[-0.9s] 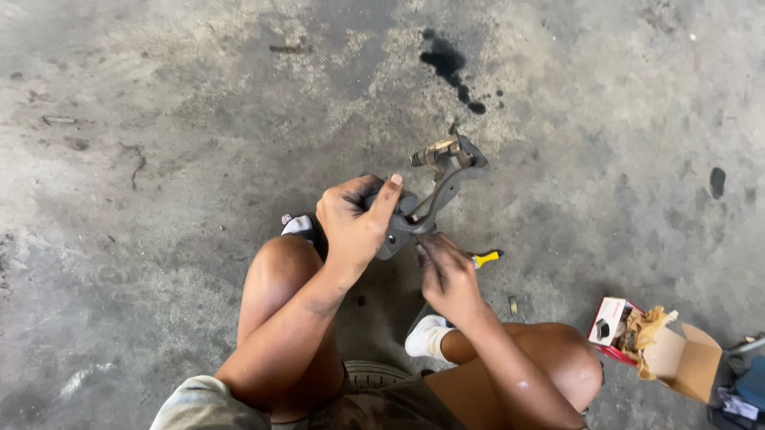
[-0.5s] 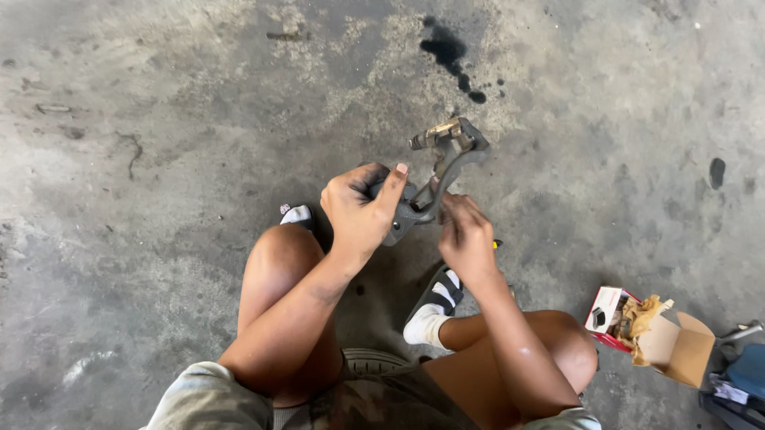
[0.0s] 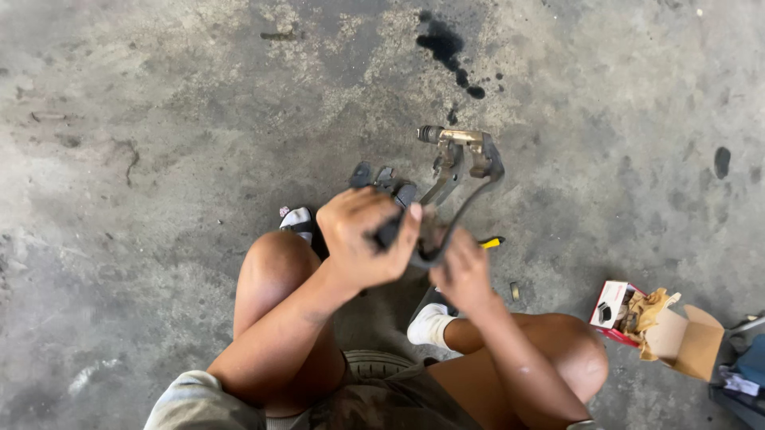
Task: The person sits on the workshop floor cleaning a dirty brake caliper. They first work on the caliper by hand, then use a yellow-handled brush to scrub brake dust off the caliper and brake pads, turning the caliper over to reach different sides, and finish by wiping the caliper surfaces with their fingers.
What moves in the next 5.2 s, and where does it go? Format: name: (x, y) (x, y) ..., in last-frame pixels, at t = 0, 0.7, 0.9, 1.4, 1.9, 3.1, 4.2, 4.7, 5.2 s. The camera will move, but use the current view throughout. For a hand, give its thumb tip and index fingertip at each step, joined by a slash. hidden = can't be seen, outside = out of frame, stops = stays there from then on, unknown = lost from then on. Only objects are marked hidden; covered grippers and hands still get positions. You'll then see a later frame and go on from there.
grey metal brake caliper bracket: (445, 197) (467, 220) (455, 216) (439, 205) (433, 191) (423, 182) (434, 171) (433, 170) (429, 166)
left hand: (416, 205)/(396, 225) (424, 258)/(402, 270) (409, 224)/(387, 246) (383, 184)/(380, 216) (385, 170)/(374, 207) (363, 174)/(363, 202) (377, 161)/(373, 188) (375, 163)/(375, 189) (371, 161)/(368, 187)
right hand: (447, 247)/(447, 230) (450, 257)/(439, 223) (454, 249)/(449, 226) (438, 257)/(430, 246) (428, 251)/(418, 242) (414, 253)/(407, 239) (421, 245)/(406, 225) (410, 247)/(398, 233) (413, 248)/(398, 226)

